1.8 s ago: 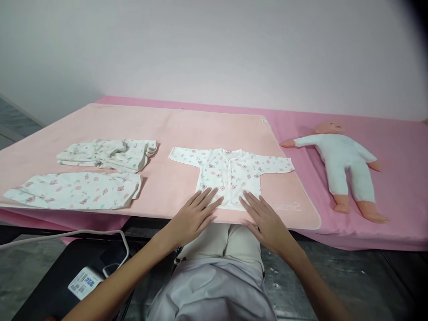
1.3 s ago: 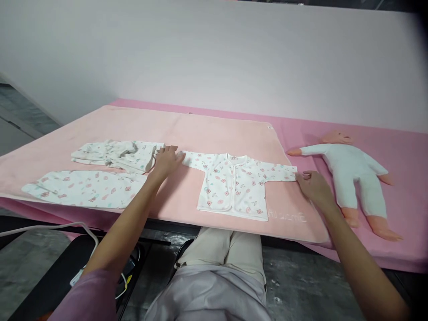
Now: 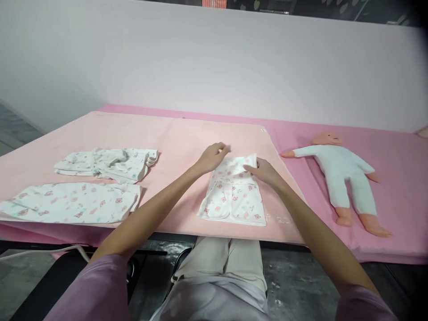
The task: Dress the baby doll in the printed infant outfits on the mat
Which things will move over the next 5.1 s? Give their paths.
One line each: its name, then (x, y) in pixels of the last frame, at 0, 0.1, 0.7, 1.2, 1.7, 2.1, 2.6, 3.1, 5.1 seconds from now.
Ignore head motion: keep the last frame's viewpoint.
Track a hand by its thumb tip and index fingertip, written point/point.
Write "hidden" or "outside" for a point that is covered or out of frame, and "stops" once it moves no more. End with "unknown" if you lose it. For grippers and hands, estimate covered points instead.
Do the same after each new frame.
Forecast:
white baby shirt with pink print: (233, 189) (234, 190) (231, 190) (224, 192) (224, 190) (219, 187) (218, 188) (220, 184) (93, 203)
left hand: (232, 148)/(229, 156) (223, 164)/(212, 166) (221, 167)/(211, 167) (227, 166)/(217, 166) (229, 175)/(215, 172) (224, 164)/(219, 161) (226, 187)/(228, 172) (220, 207)/(227, 191) (83, 190)/(65, 185)
right hand: (243, 168)/(246, 169) (248, 176)/(256, 178) (232, 166)/(239, 167) (228, 178)/(230, 174) (240, 213)/(241, 202) (219, 211)/(214, 207) (230, 170)/(235, 165) (218, 161)/(222, 158) (191, 291)/(183, 285)

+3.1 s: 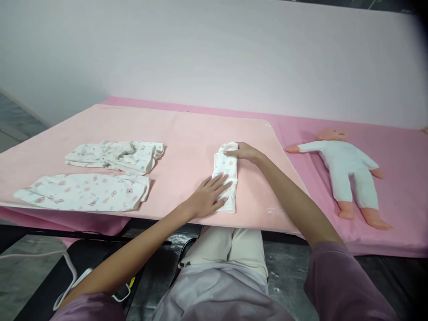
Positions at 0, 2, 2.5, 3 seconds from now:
white baby shirt with pink print: (226, 177) (104, 193) (110, 190) (110, 190)
left hand: (226, 198)/(233, 184) (95, 180)/(77, 175) unknown
right hand: (224, 154)/(227, 151) (200, 273)/(193, 268) (199, 285)/(196, 287) (221, 239)/(217, 234)

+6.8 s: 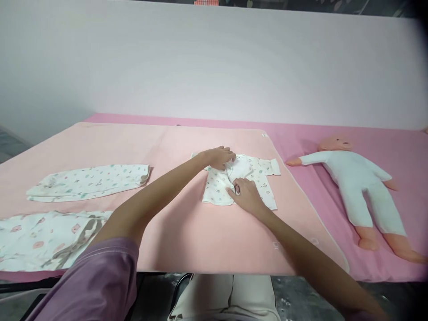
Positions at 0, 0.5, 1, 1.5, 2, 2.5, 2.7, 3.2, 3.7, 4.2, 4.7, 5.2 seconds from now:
white baby shirt with green print: (239, 177) (240, 179) (238, 180) (232, 180) (229, 181) (230, 180) (229, 181) (227, 179) (226, 179) (226, 179) (225, 179) (229, 179)
left hand: (224, 165)/(232, 164) (225, 160)/(231, 158) (219, 155)/(222, 155) (211, 154)/(212, 152) (240, 165)/(236, 163) (245, 162)/(240, 167) (243, 160)/(238, 164) (241, 160)/(236, 162) (240, 164)/(236, 164) (252, 166)/(252, 157) (247, 160)/(243, 152) (253, 156)/(246, 162)
right hand: (229, 187)/(238, 192) (231, 191)/(241, 198) (215, 188)/(217, 188) (188, 202)/(180, 188) (240, 209)/(240, 205) (249, 195)/(252, 198) (245, 202)/(255, 201) (244, 193)/(251, 197) (237, 200)/(240, 203) (255, 207)/(244, 192) (248, 204)/(246, 199) (255, 186)/(259, 192)

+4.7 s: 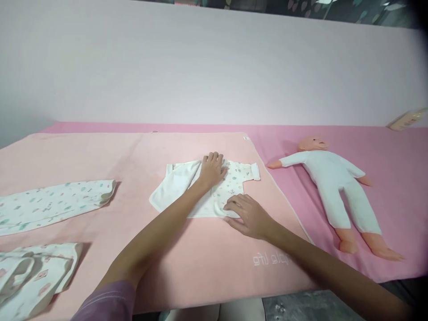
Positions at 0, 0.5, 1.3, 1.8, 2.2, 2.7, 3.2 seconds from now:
white baby shirt with green print: (204, 189) (209, 188) (211, 188) (212, 189) (215, 188) (211, 192) (211, 192)
left hand: (227, 167)/(223, 158) (232, 162)/(226, 169) (240, 165)/(245, 162) (250, 175)/(252, 166) (251, 174)/(252, 163) (266, 199)/(272, 178) outside
right hand: (226, 218)/(224, 211) (232, 196)/(237, 202) (243, 201)/(235, 186) (243, 202)/(236, 189) (253, 188)/(251, 172) (260, 231)/(258, 206) outside

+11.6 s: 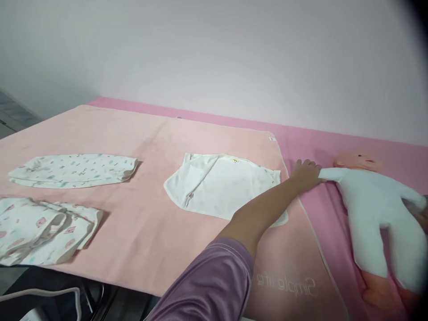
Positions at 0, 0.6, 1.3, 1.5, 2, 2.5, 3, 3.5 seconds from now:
white baby shirt with green print: (226, 186) (226, 186) (226, 186) (226, 186) (220, 187) (218, 188) (216, 185) (214, 184)
baby doll with white body: (371, 198) (274, 174) (238, 180) (242, 182) (241, 181) (241, 182) (237, 182) (236, 178)
left hand: (325, 179)/(320, 172) (237, 160)/(230, 158) (199, 155)/(200, 159) (198, 138)/(203, 154) (210, 172)/(206, 167) (197, 155)/(196, 158) (189, 151)/(189, 154) (182, 166)/(188, 160)

